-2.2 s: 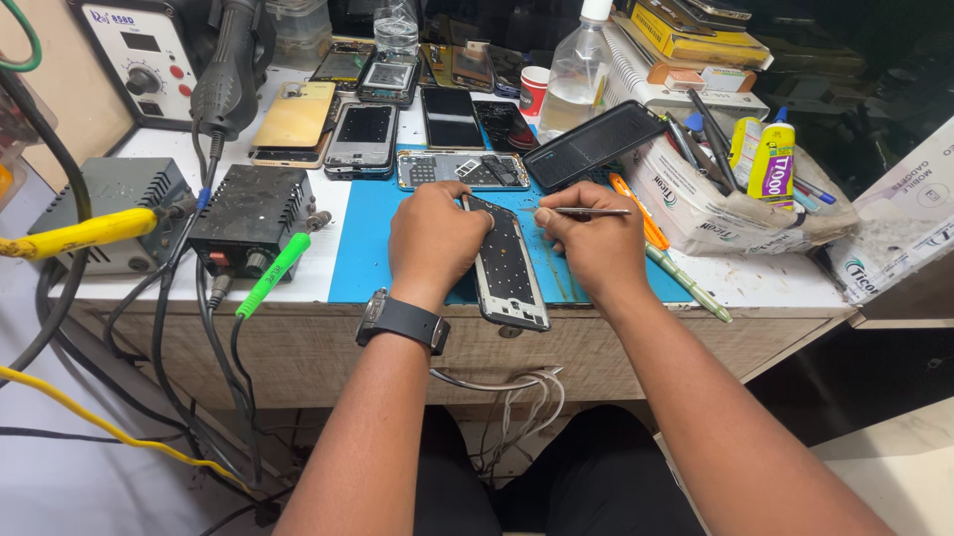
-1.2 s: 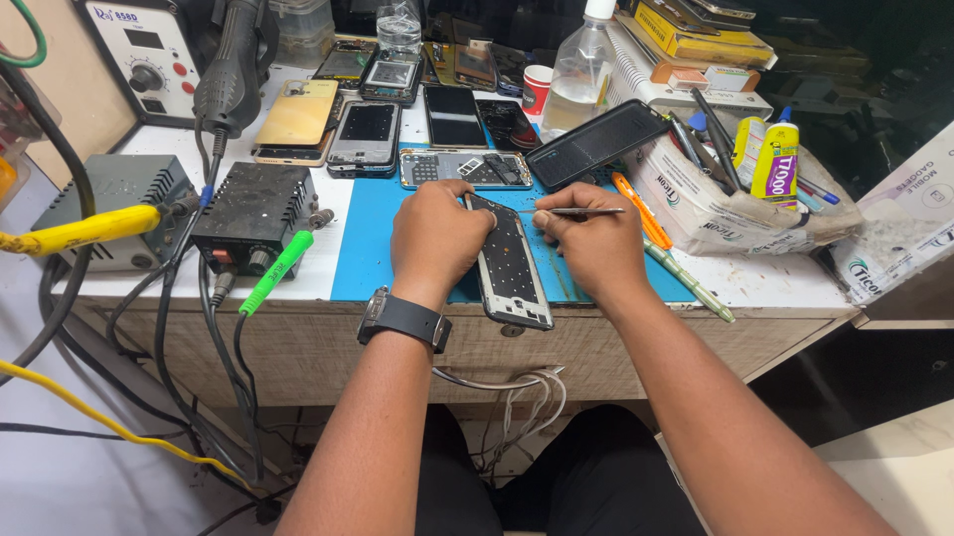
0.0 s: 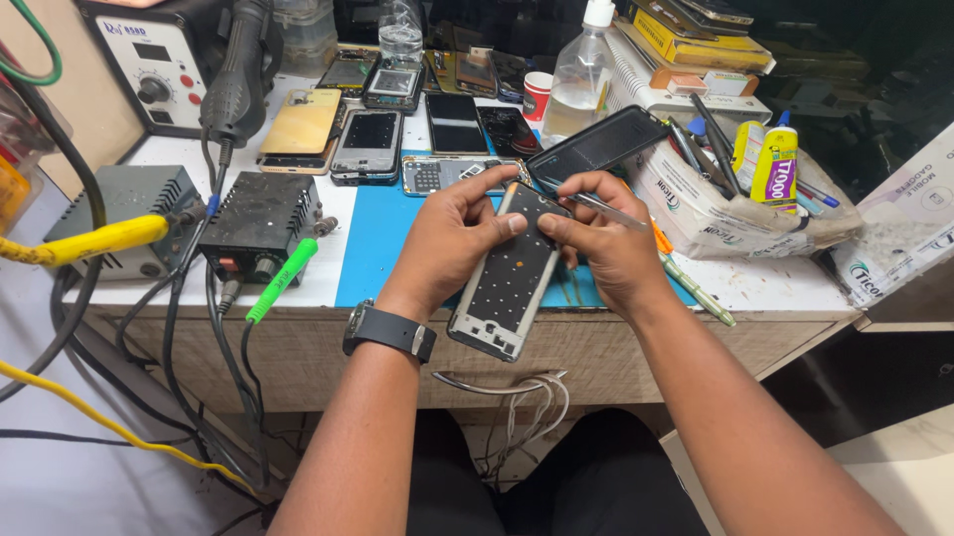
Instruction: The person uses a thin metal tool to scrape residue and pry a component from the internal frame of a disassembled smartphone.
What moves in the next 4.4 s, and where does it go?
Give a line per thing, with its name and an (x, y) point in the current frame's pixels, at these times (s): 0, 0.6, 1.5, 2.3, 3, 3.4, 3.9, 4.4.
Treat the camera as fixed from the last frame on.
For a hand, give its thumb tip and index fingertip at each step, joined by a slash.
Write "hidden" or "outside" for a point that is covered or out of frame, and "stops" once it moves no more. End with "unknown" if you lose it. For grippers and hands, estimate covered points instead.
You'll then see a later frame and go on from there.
black and silver phone frame: (511, 271) (517, 216) (486, 189) stops
thin metal tweezers: (599, 205) (626, 197) (598, 217) (598, 214) (619, 210) (607, 215) (603, 220) (596, 221)
left hand: (521, 224)/(521, 174) (538, 267)/(507, 126) (510, 246)/(485, 131) (512, 243)/(491, 133) (509, 242)/(490, 137) (501, 236)/(485, 139) (498, 235)/(481, 141) (499, 242)/(489, 147)
right hand: (550, 224)/(564, 192) (582, 205)/(607, 183) (555, 222)/(571, 199) (553, 222)/(573, 196) (584, 201)/(589, 194) (616, 176)/(564, 189) (559, 220)/(566, 218) (551, 222)/(561, 223)

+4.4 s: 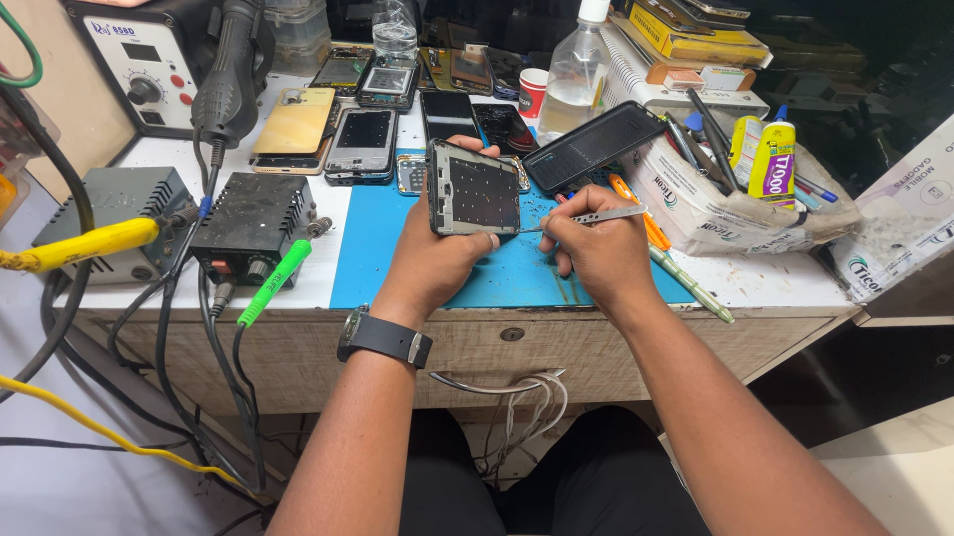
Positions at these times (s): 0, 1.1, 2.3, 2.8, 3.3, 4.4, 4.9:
black and silver phone frame: (475, 189) (468, 188) (466, 187) (468, 188) (465, 187) (462, 186) (454, 190)
left hand: (491, 241)/(479, 146) (486, 243)/(468, 146) (486, 238)/(465, 146) (489, 238)/(469, 145) (487, 240)/(467, 147) (486, 233)/(457, 148) (478, 224)/(445, 156)

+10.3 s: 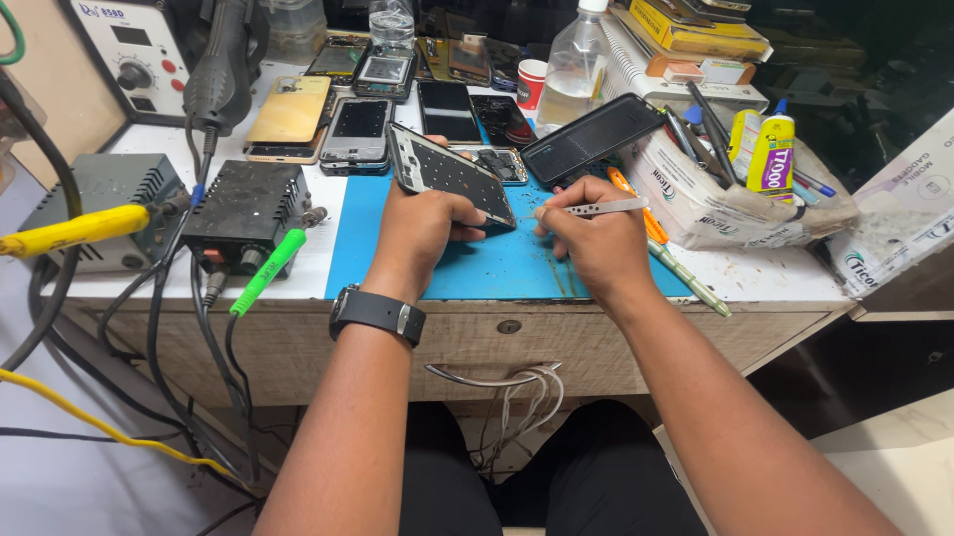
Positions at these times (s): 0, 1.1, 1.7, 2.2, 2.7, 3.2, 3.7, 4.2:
thin metal tweezers: (587, 210) (582, 209) (583, 210) (576, 207) (610, 190) (638, 205) (641, 205) (644, 199)
right hand: (538, 210)/(549, 211) (535, 215)/(545, 216) (534, 212)/(546, 216) (531, 210)/(541, 212) (573, 184)/(575, 170) (582, 191)/(570, 186) (593, 190)/(568, 173) (630, 161)/(576, 160)

